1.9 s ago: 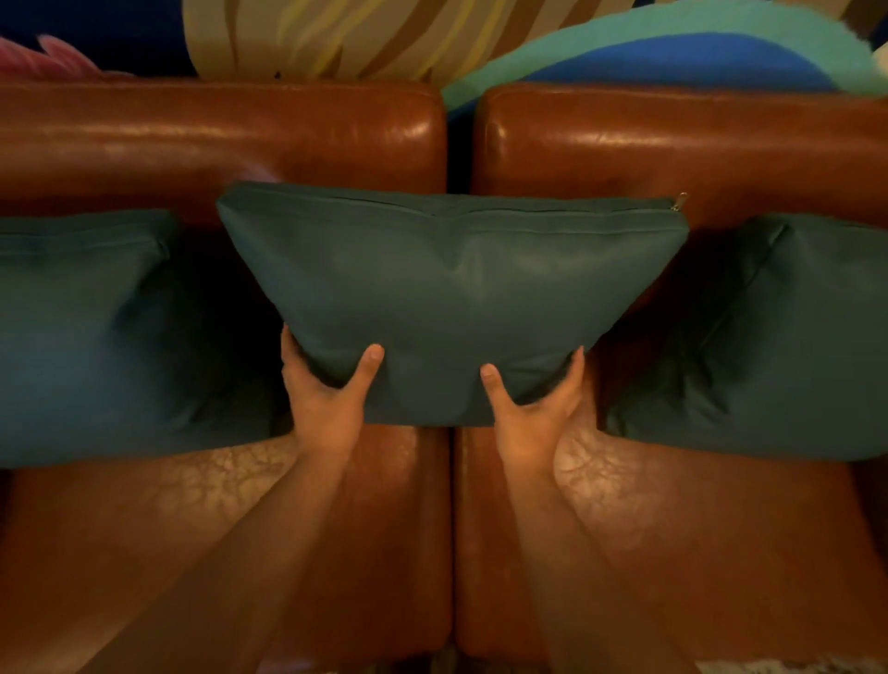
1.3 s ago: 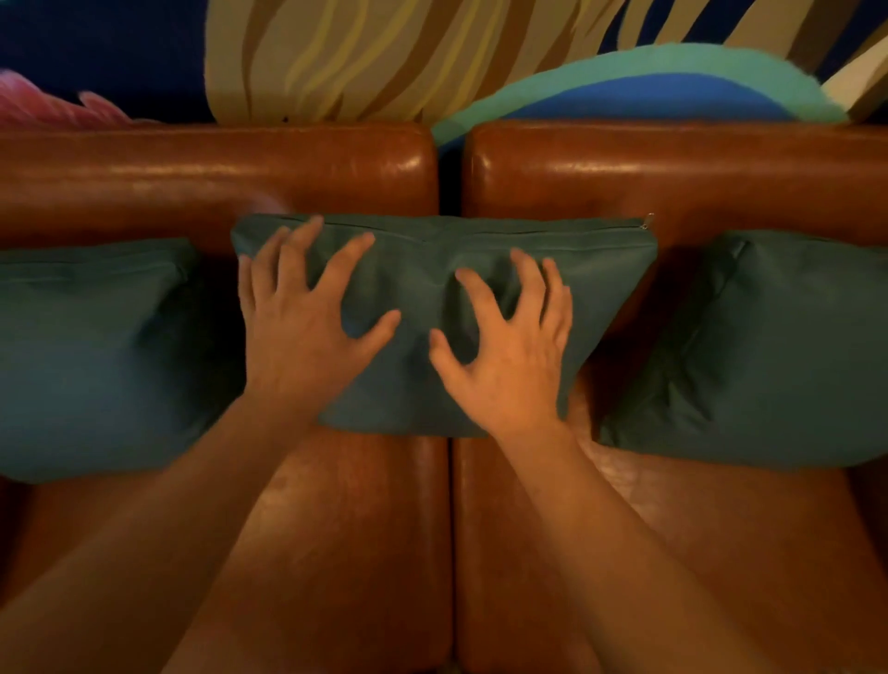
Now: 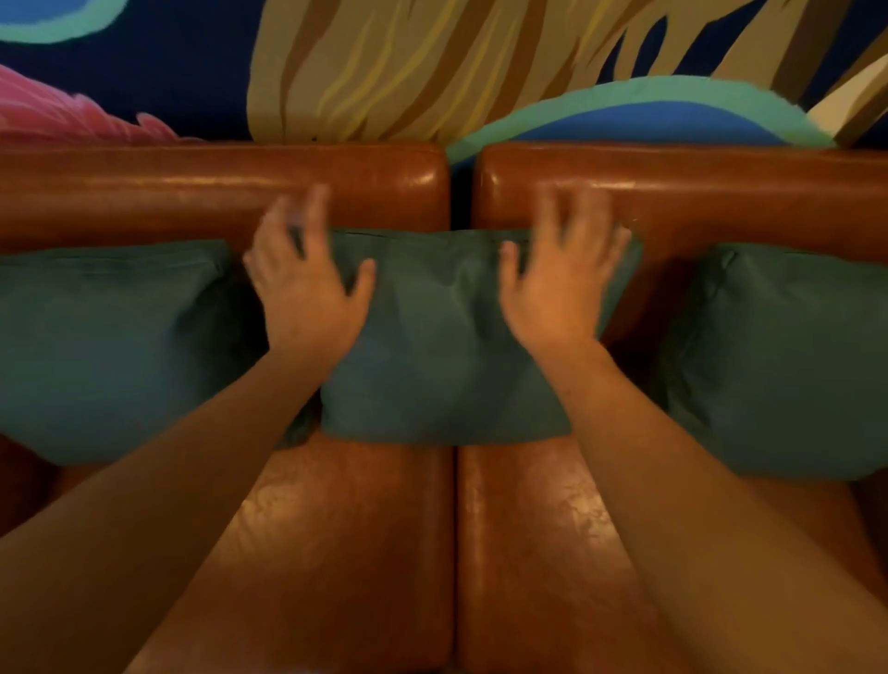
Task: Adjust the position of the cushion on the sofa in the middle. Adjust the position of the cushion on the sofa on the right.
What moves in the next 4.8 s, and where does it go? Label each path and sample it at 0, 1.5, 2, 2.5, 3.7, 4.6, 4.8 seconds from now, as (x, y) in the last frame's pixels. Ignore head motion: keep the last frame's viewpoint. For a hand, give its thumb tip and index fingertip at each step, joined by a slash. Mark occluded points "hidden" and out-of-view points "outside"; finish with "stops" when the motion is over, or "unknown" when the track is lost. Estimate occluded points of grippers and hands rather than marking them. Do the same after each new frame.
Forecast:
left hand: (373, 257)/(319, 191) (549, 332)/(504, 219) (628, 470)/(589, 297) outside outside (821, 296)/(760, 259) (807, 299)/(749, 262)
right hand: (509, 244)/(549, 188) (730, 332)/(779, 252) (860, 503)/outside outside outside outside outside

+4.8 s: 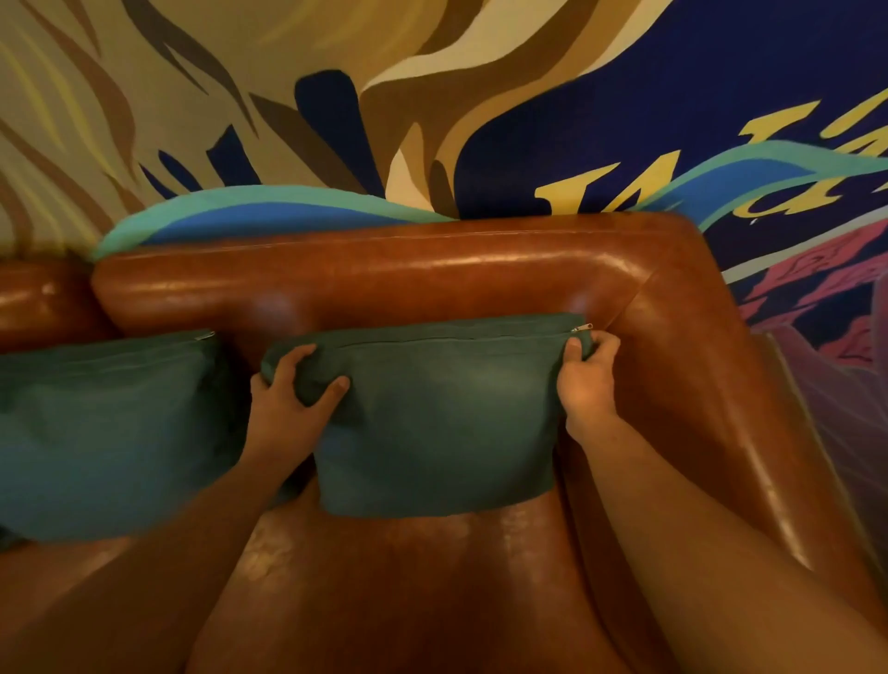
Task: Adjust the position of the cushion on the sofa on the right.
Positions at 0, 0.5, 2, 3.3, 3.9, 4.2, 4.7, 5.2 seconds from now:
left hand: (347, 382)/(313, 348) (376, 376)/(352, 330) (295, 394)/(238, 391) (386, 474)/(327, 437) (384, 437)/(324, 389) (407, 383)/(385, 335) (362, 374)/(343, 332) (371, 380)/(347, 328)
right hand: (577, 340)/(582, 341) (577, 327)/(569, 341) (586, 384)/(555, 376) (473, 475)/(549, 440) (467, 436)/(489, 393) (441, 375)/(450, 339) (486, 356)/(492, 325) (491, 357)/(496, 324)

